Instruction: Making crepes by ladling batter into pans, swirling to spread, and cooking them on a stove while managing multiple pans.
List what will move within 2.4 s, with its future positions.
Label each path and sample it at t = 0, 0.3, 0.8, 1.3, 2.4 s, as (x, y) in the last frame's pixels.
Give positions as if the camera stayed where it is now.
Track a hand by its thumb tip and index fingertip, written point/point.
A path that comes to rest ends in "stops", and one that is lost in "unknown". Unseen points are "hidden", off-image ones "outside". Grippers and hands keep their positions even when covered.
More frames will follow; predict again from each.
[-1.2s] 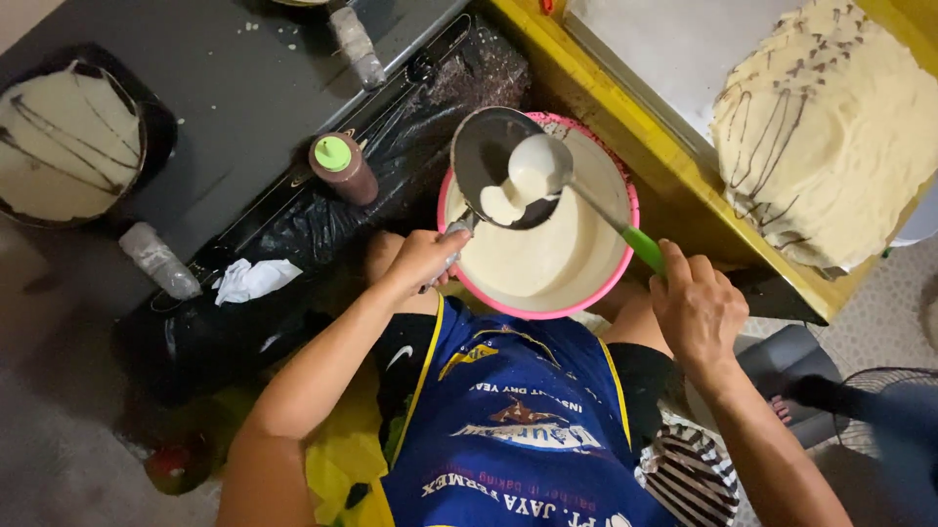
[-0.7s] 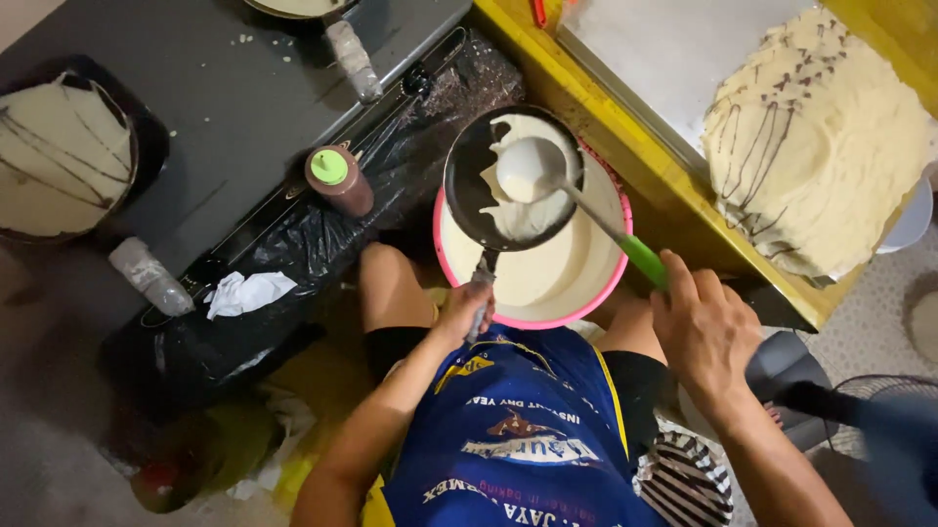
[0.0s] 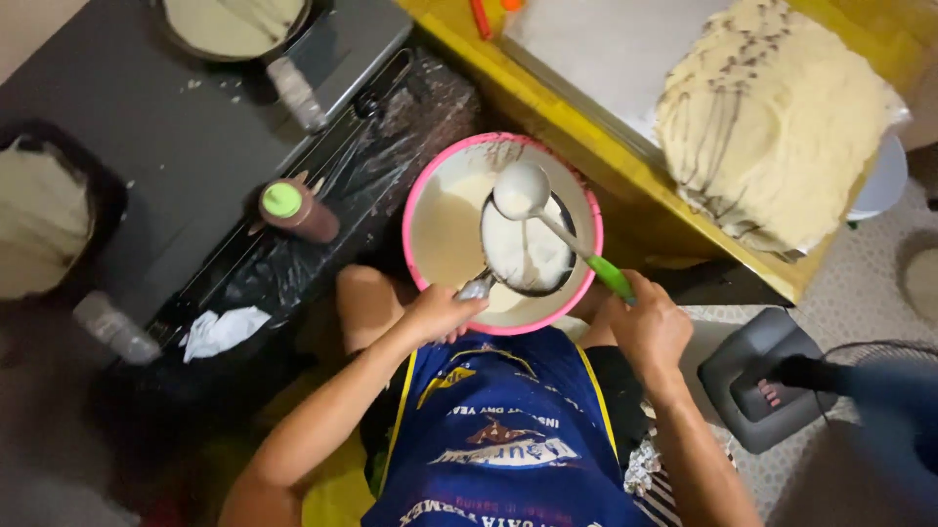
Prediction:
small black frying pan with plain batter: (526, 244) (527, 235) (494, 211) (482, 233) outside
metal ladle with green handle: (557, 230) (585, 221) (560, 278) (559, 287) (516, 245)
frying pan with chocolate-drizzled crepe: (237, 21) (237, 21) (237, 21) (237, 21) outside
left hand: (485, 302)/(466, 322) (477, 316)/(466, 330) (429, 295)/(404, 299) (427, 311)/(405, 319) (307, 83)/(331, 108)
right hand: (619, 298)/(628, 273) (643, 305)/(654, 280) (605, 307)/(609, 296) (602, 297)/(615, 291) (489, 65)/(458, 62)

